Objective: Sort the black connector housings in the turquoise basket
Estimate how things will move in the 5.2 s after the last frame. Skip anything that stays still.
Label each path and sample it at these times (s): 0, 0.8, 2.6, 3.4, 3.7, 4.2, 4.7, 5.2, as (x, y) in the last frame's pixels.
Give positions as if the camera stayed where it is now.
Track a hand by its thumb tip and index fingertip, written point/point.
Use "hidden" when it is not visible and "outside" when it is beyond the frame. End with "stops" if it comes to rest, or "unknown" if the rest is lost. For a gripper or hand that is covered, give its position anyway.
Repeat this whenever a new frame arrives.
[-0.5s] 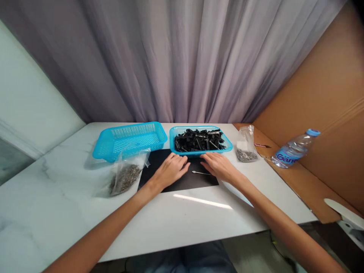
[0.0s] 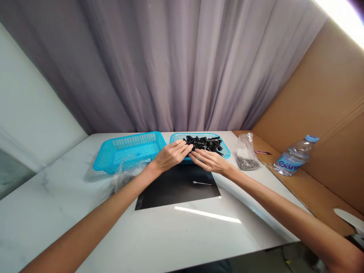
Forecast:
left hand: (187, 150)/(192, 147) (174, 128)/(181, 126) (202, 136)/(209, 131) (185, 136)/(199, 131) (172, 128)/(176, 131) (171, 130)/(170, 135) (172, 130)/(170, 135) (160, 127)/(161, 130)
right hand: (199, 160)/(189, 159) (197, 135)/(195, 137) unknown

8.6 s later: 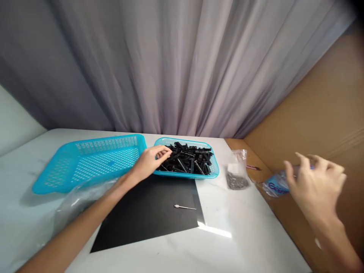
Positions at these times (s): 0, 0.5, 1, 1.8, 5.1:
clear plastic water bottle: (282, 182) (288, 182) (240, 207) (177, 206) hidden
blue bottle cap: (312, 170) (312, 168) (274, 181) hidden (219, 176)
left hand: (173, 153)/(173, 154) (175, 154)/(172, 164) (231, 249)/(224, 182) (189, 225)/(189, 197) unknown
right hand: (289, 161)/(301, 155) (289, 165)/(309, 174) (256, 173)/(266, 187) (202, 177)/(206, 196) (215, 186)/(216, 173)

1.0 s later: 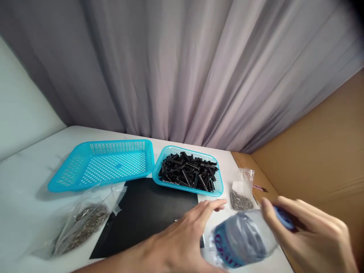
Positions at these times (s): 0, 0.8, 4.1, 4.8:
clear plastic water bottle: (243, 238) (177, 222) hidden (160, 255)
blue bottle cap: (284, 218) hidden (225, 202) outside
left hand: outside/(229, 206) (188, 247)/(191, 216) unknown
right hand: (265, 205)/(274, 221) (208, 200)/(209, 219) (219, 209)/(222, 197) outside/(173, 255)

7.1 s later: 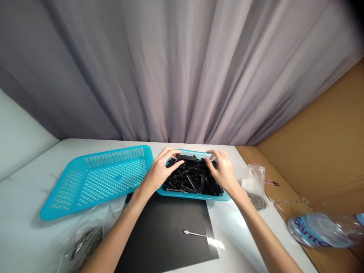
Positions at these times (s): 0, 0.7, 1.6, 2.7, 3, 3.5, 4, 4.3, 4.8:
black connector housing: (187, 158) (173, 161) hidden hidden hidden hidden hidden hidden hidden
black connector housing: hidden hidden hidden hidden (187, 155) (185, 149) (191, 154) (195, 161) hidden
left hand: (182, 161)/(183, 154) (172, 162)/(170, 158) (182, 157)/(180, 150) (183, 169)/(180, 161) (187, 164)/(182, 152) (176, 151)/(179, 150) (183, 160)/(190, 154) (186, 163)/(184, 156) (183, 164)/(180, 160)
right hand: (208, 160)/(207, 155) (196, 155)/(194, 154) (199, 153)/(198, 146) (193, 158)/(188, 154) (194, 150)/(193, 148) (191, 151)/(188, 145) (203, 158)/(199, 153) (204, 162)/(202, 160) (186, 161)/(181, 157)

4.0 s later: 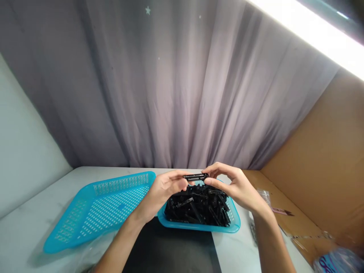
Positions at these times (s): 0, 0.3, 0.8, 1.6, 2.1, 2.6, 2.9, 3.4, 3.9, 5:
black connector housing: (196, 177) (201, 184) hidden hidden hidden hidden hidden hidden hidden hidden
black connector housing: hidden hidden hidden hidden hidden hidden hidden (206, 187) (205, 186) (200, 192)
left hand: (189, 181)/(195, 176) (192, 186)/(190, 180) (190, 190)/(186, 185) (185, 183)/(185, 183) (182, 186)/(182, 182) (191, 191)/(187, 180) (195, 197)/(193, 182) (188, 188)/(186, 183) (190, 197)/(189, 192) (192, 192)/(191, 192)
right hand: (206, 180)/(203, 176) (208, 185)/(207, 184) (192, 186)/(187, 182) (200, 182)/(196, 178) (194, 190)/(186, 187) (195, 188)/(190, 184) (198, 182)/(197, 181) (207, 192)/(208, 189) (210, 188)/(207, 185) (202, 198)/(201, 189)

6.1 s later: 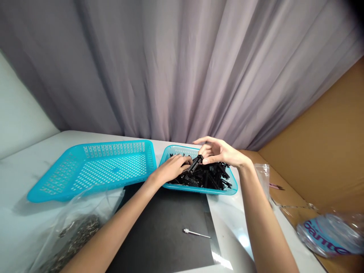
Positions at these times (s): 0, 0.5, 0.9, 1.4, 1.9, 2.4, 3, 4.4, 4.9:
black connector housing: (196, 163) (199, 157) (193, 151) (195, 154) hidden hidden hidden hidden hidden
left hand: (189, 165)/(192, 166) (192, 158)/(188, 158) (190, 158)/(184, 153) (189, 156)/(183, 150) (181, 167)/(180, 163) (177, 155)/(178, 154) (180, 160)/(177, 156) (176, 145)/(177, 149) (185, 146)/(181, 147)
right hand: (205, 165)/(194, 145) (209, 157)/(203, 149) (204, 151)/(201, 146) (202, 152)/(201, 152) (186, 171)/(181, 164) (191, 175)/(188, 171) (188, 175)/(187, 165) (197, 181)/(188, 179) (198, 180)/(188, 177)

